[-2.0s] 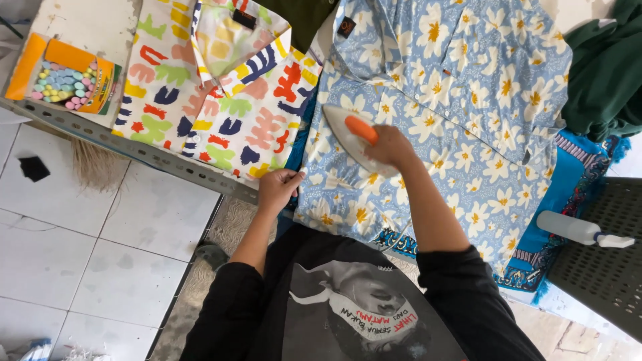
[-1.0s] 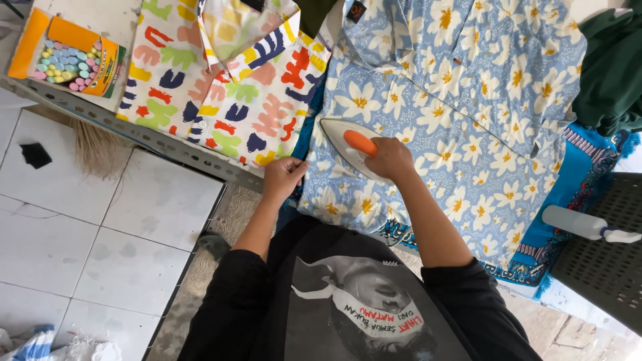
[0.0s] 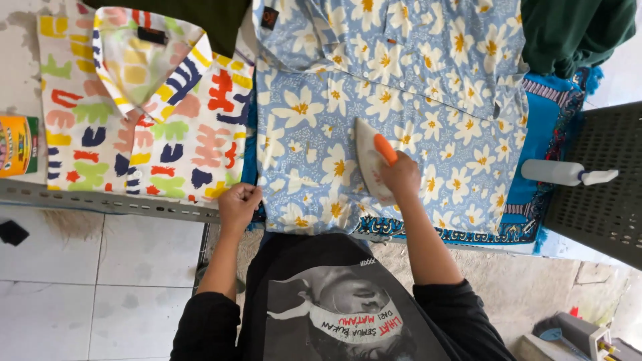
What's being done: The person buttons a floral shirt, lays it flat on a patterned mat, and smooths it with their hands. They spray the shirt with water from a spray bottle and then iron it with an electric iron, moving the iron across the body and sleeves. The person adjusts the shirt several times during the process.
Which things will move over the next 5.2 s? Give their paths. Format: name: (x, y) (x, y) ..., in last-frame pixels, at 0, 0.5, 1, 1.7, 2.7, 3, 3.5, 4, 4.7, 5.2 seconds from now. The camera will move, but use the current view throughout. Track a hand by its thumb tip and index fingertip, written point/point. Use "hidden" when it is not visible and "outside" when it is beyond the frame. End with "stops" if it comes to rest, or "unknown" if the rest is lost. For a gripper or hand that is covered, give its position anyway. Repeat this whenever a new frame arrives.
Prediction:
white iron with orange handle: (377, 160) (451, 167) (316, 120) (350, 149) (335, 144) (345, 114) (476, 171) (349, 178) (515, 174) (489, 212)
left hand: (259, 188)/(260, 192) (260, 189)/(261, 194) (261, 188)/(261, 194) (304, 121)/(300, 95) (284, 109)/(280, 79) (284, 110)/(279, 80) (286, 110)/(278, 81) (287, 111)/(279, 79) (303, 113)/(290, 82) (383, 220)/(382, 192)
right hand: (382, 167)/(390, 161) (458, 170)/(459, 169) (317, 130)/(324, 120) (353, 147)/(356, 138) (340, 151)/(344, 139) (353, 121)/(359, 109) (481, 171)/(482, 173) (351, 194)/(351, 181) (519, 174)/(517, 178) (495, 219)/(495, 212)

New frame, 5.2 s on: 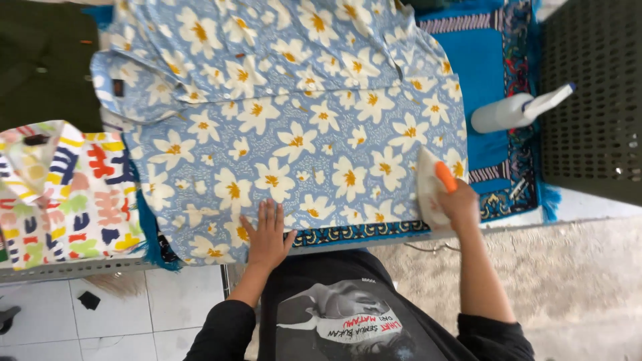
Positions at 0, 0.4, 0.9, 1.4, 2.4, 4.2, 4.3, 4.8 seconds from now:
white iron with orange handle: (436, 187) (517, 211) (547, 197) (535, 202) (531, 204) (501, 208) stops
light blue floral shirt: (291, 110) (291, 110) (291, 108) (294, 116) (291, 130) (311, 49) (311, 62) (309, 85)
left hand: (296, 230)/(281, 202) (277, 240)/(269, 218) (246, 261)/(239, 244) (206, 272)/(189, 279) (204, 269)/(203, 262) (208, 211)/(223, 192) (236, 213)/(247, 199) (269, 219)/(267, 218)
right hand: (442, 194)/(449, 185) (525, 203)/(535, 200) (535, 192)/(559, 197) (505, 196)/(549, 210) (507, 201)/(537, 209) outside (523, 24)/(484, 16) (313, 200)/(322, 195)

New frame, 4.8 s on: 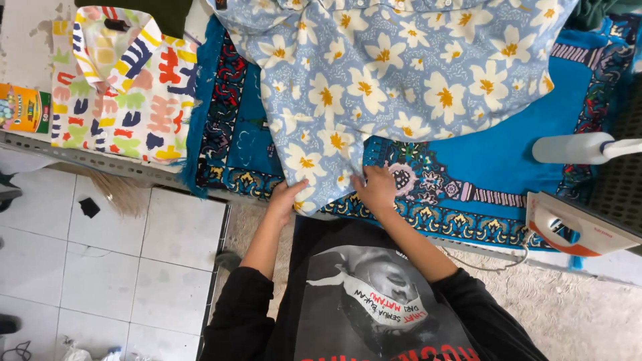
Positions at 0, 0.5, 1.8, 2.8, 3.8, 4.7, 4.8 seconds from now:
light blue floral shirt: (386, 65) (381, 80) (377, 89) (380, 88) (378, 86) (365, 34) (368, 46)
left hand: (312, 178)/(306, 177) (300, 198)/(291, 210) (312, 221)/(293, 202) (291, 228)/(292, 213) (308, 227)/(307, 212) (323, 179)/(316, 157) (330, 204)/(322, 183)
right hand: (354, 176)/(363, 174) (361, 205)/(374, 196) (377, 195)/(372, 188) (373, 205)/(374, 193) (378, 203)/(372, 190) (393, 145)/(398, 136) (393, 171)/(399, 160)

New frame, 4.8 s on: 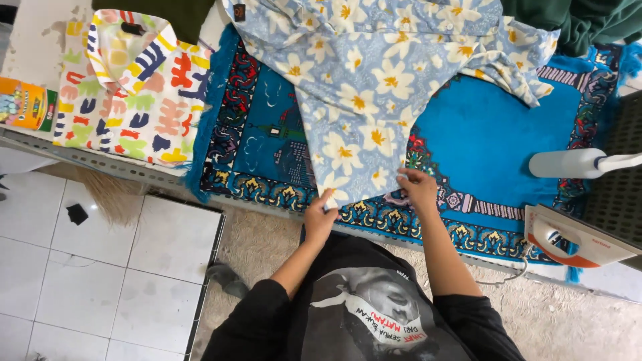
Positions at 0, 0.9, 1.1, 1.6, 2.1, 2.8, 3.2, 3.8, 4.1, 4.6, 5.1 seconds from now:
light blue floral shirt: (376, 58) (378, 68) (380, 73) (375, 79) (375, 79) (375, 79) (375, 79) (375, 79) (375, 79) (375, 90) (378, 86)
white spray bottle: (576, 163) (576, 163) (576, 163) (576, 163) (576, 163) (576, 163) (576, 163) (567, 161) (482, 179) (412, 256) (400, 264)
left hand: (335, 210)/(328, 189) (297, 137)/(289, 139) (298, 129)/(292, 135) (346, 157)/(344, 131) (337, 168)/(316, 137) (350, 232)/(356, 205) (348, 229)/(356, 223) (310, 236)/(312, 228) (315, 230)/(312, 223) (343, 224)/(338, 225) (344, 234)/(339, 231)
right hand: (397, 178)/(403, 169) (399, 159)/(405, 145) (392, 141)/(401, 123) (374, 156)/(389, 131) (370, 163)/(383, 137) (393, 211)/(405, 190) (504, 178)/(532, 174) (587, 142)/(604, 151) (476, 169)/(486, 158) (399, 257)/(399, 252) (388, 263)/(387, 256)

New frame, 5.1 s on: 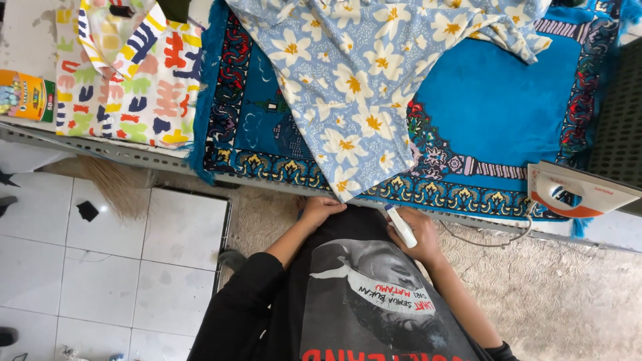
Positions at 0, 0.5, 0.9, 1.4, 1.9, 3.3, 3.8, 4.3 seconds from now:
white spray bottle: (401, 228) (385, 248) (398, 260) (367, 258) (387, 262) (389, 248) (490, 168) (529, 123)
left hand: (346, 206)/(341, 204) (250, 236)/(248, 239) (235, 246)/(234, 249) (242, 237)/(239, 235) (238, 242)/(235, 241) (286, 239)/(287, 240) unknown
right hand: (390, 227)/(388, 220) (369, 250)/(372, 242) (388, 253)/(394, 244) (351, 254)/(356, 242) (380, 255)/(385, 251) (375, 250)/(378, 244) (493, 158)/(516, 155) (513, 111)/(570, 107)

